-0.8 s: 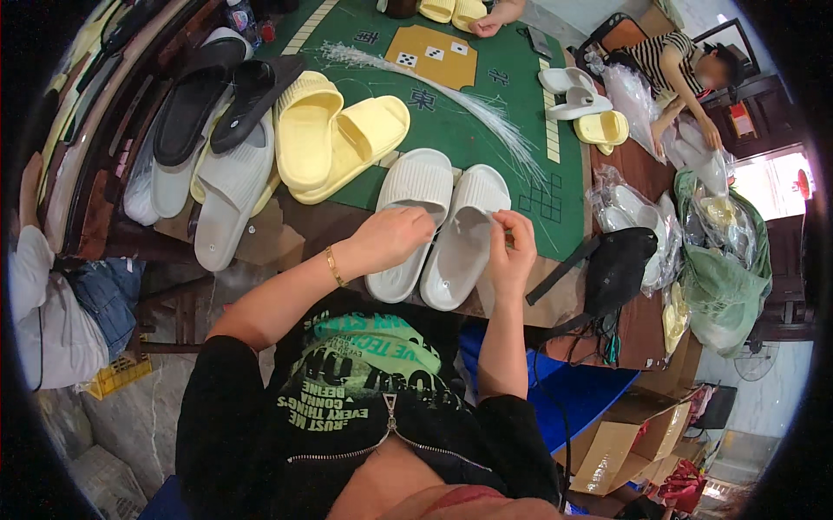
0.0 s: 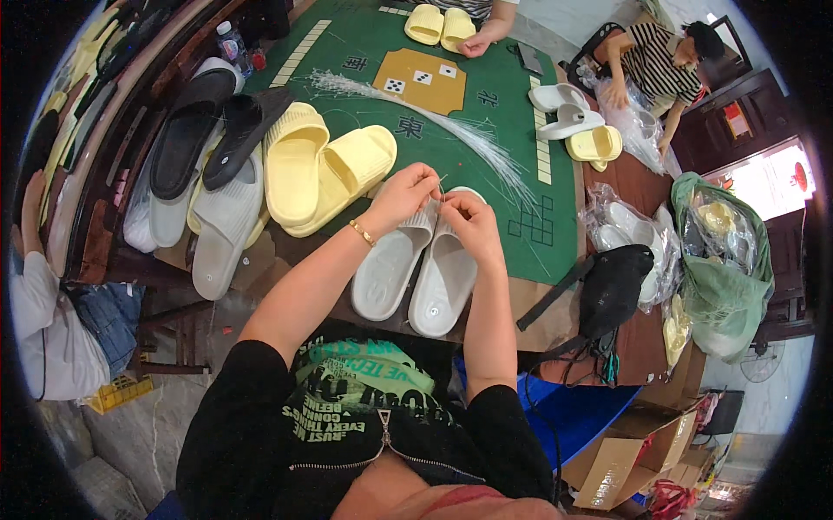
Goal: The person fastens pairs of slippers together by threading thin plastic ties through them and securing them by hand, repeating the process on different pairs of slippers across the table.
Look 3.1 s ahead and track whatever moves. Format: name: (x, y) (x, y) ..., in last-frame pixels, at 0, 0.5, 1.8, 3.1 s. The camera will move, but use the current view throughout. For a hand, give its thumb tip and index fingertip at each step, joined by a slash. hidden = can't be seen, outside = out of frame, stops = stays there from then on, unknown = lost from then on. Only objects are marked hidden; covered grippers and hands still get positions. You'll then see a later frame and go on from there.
thin clear plastic tie: (441, 194) (455, 198) (465, 207) (464, 203)
left hand: (435, 180)/(436, 186) (449, 203)/(448, 201) (451, 209)/(450, 208) (448, 207)/(445, 207)
right hand: (446, 208)/(446, 210) (462, 198)/(459, 197) (477, 195)/(474, 196) (481, 197)/(479, 196)

